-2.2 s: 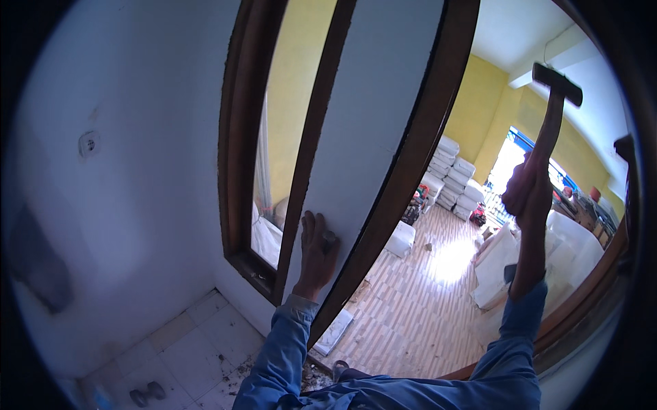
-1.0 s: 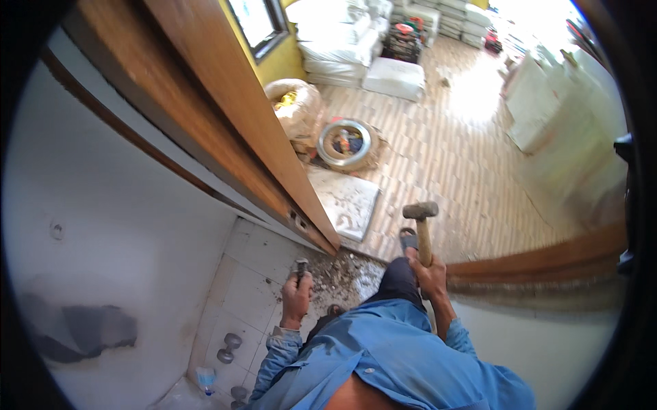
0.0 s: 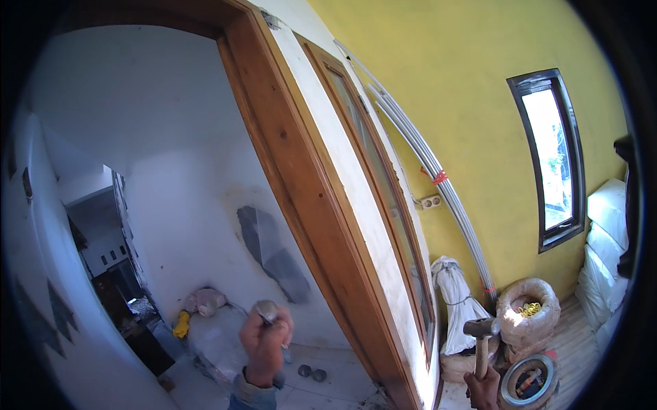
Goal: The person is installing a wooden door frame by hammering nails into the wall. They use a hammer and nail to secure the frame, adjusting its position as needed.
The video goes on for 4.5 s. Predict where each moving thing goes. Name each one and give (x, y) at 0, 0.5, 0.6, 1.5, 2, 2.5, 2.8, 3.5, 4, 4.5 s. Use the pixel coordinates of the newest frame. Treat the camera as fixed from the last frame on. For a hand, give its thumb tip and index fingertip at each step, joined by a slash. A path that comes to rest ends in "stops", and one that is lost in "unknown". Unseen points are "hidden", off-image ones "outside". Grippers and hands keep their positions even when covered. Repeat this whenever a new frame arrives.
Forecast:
small sledgehammer with wooden handle: (481, 351) (461, 305) (465, 303) (459, 310) (451, 267) (431, 273) (427, 269) (407, 181) (378, 57) (408, 69)
steel chisel: (269, 318) (236, 106) (277, 76) (280, 4) (296, 17) (290, 23) (294, 26) (301, 33) (295, 30) (291, 35)
left hand: (280, 322)/(284, 307) (239, 67)/(246, 62) (296, 37)/(288, 40) (290, 6)/(280, 3) (304, 20)/(294, 16) (302, 29)/(282, 22) (305, 34)/(285, 26) (310, 43)/(292, 31) (304, 43)/(286, 33) (303, 42)/(283, 32)
right hand: (469, 374)/(474, 375) (455, 332)/(457, 331) (462, 329)/(464, 330) (468, 329)/(464, 332) (469, 277)/(464, 290) (451, 281)/(445, 294) (447, 275)/(438, 289) (429, 198)/(416, 211) (388, 75)/(374, 93) (414, 66)/(388, 84)

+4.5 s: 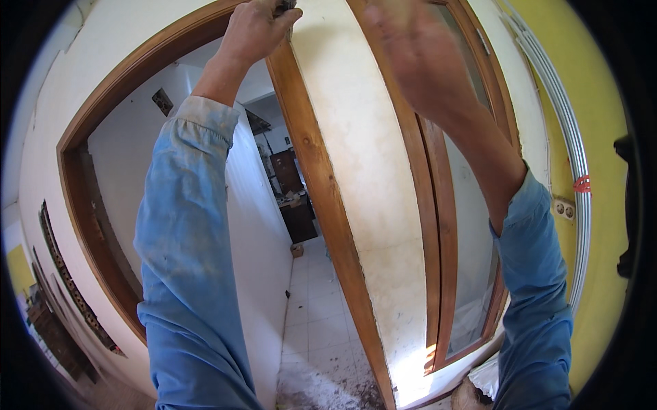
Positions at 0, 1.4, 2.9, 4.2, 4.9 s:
small sledgehammer with wooden handle: (393, 10) (409, 14) (361, 22) (458, 335) (424, 344)
steel chisel: (286, 10) (299, 11) (300, 19) (343, 275) (336, 284)
left hand: (297, 14)/(284, 7) (308, 18)/(299, 15) (312, 23)/(303, 16) (360, 278)/(327, 251) (355, 284)/(333, 254)
right hand: (357, 17)/(382, 39) (397, 51)/(402, 75) (372, 52)/(385, 75) (454, 356)/(450, 359) (422, 364)/(422, 369)

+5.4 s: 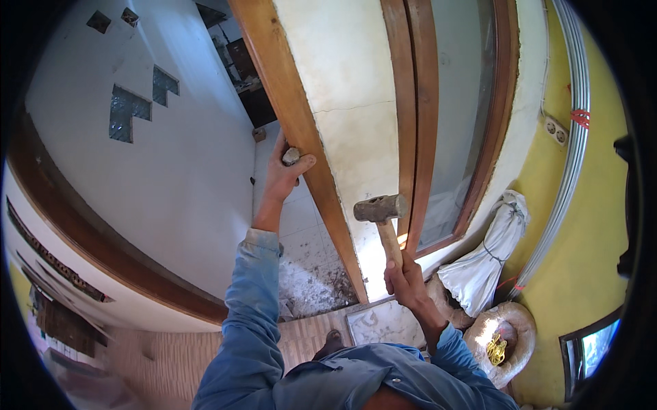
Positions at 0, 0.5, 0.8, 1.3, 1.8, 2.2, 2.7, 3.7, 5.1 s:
small sledgehammer with wooden handle: (387, 236) (401, 248) (414, 249) (417, 252) (412, 252) (429, 259) (417, 255) (370, 265) hidden
steel chisel: (293, 160) (298, 184) (356, 219) (359, 189) (356, 187) (356, 190) (358, 201) (211, 302) (136, 268)
left hand: (314, 158)/(289, 127) (311, 192)/(307, 190) (366, 217)/(369, 211) (373, 208)/(382, 199) (375, 202)/(381, 195) (376, 205)/(378, 198) (362, 211)/(366, 200) (211, 289)/(218, 295) (137, 261)/(122, 250)
right hand: (386, 260)/(388, 267) (399, 271)/(397, 278) (412, 273)/(404, 277) (414, 277)/(407, 279) (409, 278)/(401, 280) (421, 289)/(406, 276) (404, 274)/(403, 265) (375, 293)/(377, 299) unknown

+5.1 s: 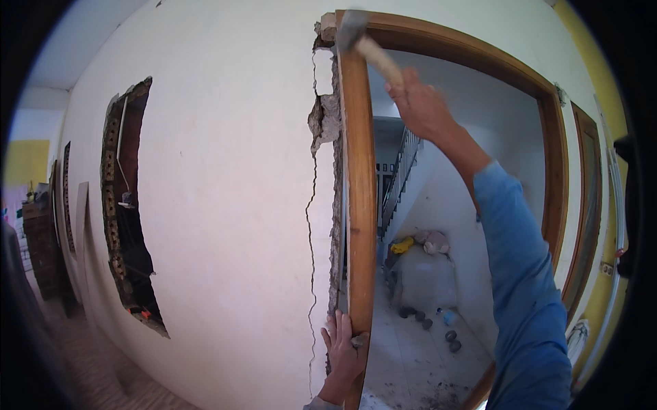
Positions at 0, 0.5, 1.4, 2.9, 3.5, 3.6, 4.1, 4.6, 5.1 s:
small sledgehammer with wooden handle: (378, 58) (380, 7) (365, 44) (376, 55) (377, 52) (379, 47) (381, 54) (455, 292) (445, 397)
steel chisel: (357, 342) (361, 340) (372, 334) (367, 334) (366, 333) (366, 332) (362, 334) (345, 341) (412, 394)
left hand: (366, 335)/(343, 315) (370, 334)/(348, 313) (376, 330)/(355, 310) (373, 328)/(353, 309) (372, 330)/(352, 309) (372, 329)/(352, 308) (369, 330)/(349, 309) (352, 338)/(338, 315) (415, 381)/(421, 385)
right hand: (388, 80)/(403, 80) (377, 29)/(396, 33) (375, 61)/(397, 61) (376, 66)/(398, 67) (381, 69)/(405, 71) (386, 66)/(409, 72) (391, 76)/(409, 90) (451, 321)/(441, 332) outside/(439, 409)

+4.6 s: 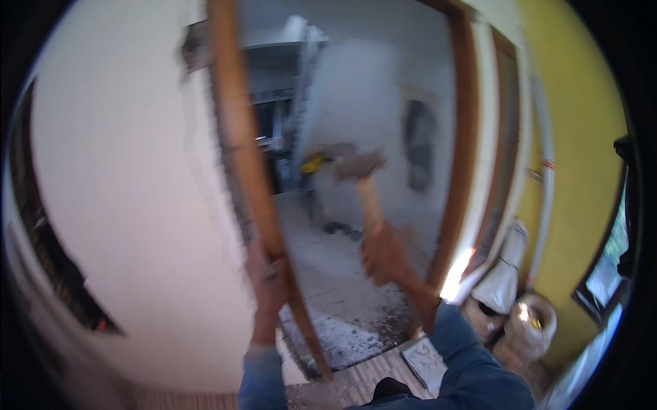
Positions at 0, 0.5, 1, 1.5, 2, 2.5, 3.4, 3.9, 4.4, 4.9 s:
small sledgehammer with wooden handle: (368, 198) (395, 306) (394, 324) (415, 312) (402, 358) (359, 388) (408, 334) (447, 274) (433, 50) (415, 16)
steel chisel: (272, 272) (361, 310) (379, 336) (361, 310) (372, 290) (383, 313) hidden hidden hidden hidden
left hand: (278, 267)/(256, 247) (359, 296)/(367, 298) (381, 330)/(387, 331) (363, 298)/(366, 304) (374, 291)/(373, 294) (379, 313)/(377, 315) (427, 273)/(432, 274) (461, 189)/(478, 166) (466, 196)/(480, 171) (465, 198)/(479, 175)
right hand: (371, 229)/(364, 241) (389, 325)/(394, 319) (395, 336)/(399, 337) (411, 324)/(418, 327) (389, 364)/(394, 370) (347, 387)/(348, 394) (377, 333)/(374, 336) (430, 275)/(431, 283) (437, 73)/(442, 63) (425, 26)/(418, 15)

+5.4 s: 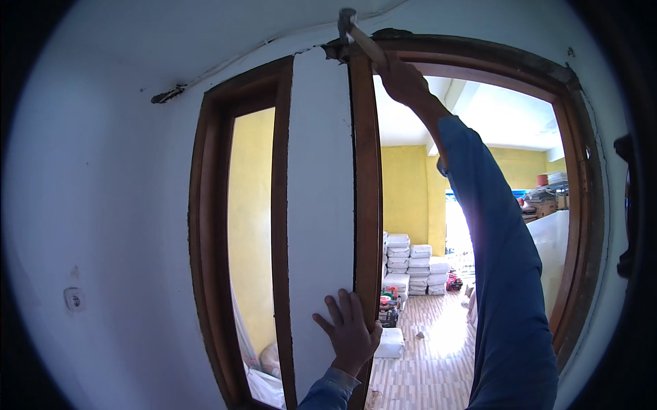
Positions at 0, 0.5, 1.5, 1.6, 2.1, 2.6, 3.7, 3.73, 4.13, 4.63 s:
small sledgehammer with wooden handle: (365, 43) (377, 61) (379, 60) (379, 59) (376, 59) (380, 81) (515, 127) (521, 123) (581, 112) (579, 132)
left hand: (377, 324)/(348, 297) (377, 324)/(353, 296) (381, 325)/(360, 296) (382, 325)/(360, 296) (381, 326)/(359, 295) (379, 327)/(352, 295) (371, 317)/(335, 290) (371, 318)/(333, 290) (355, 306)/(321, 293) (352, 307)/(323, 293)
right hand: (377, 62)/(385, 53) (385, 78)/(397, 73) (382, 74)/(399, 75) (385, 81)/(402, 84) (381, 79)/(399, 82) (384, 99)/(400, 108) (518, 142)/(517, 156) (527, 139)/(525, 152) (579, 125)/(577, 133) (573, 144)/(573, 156)

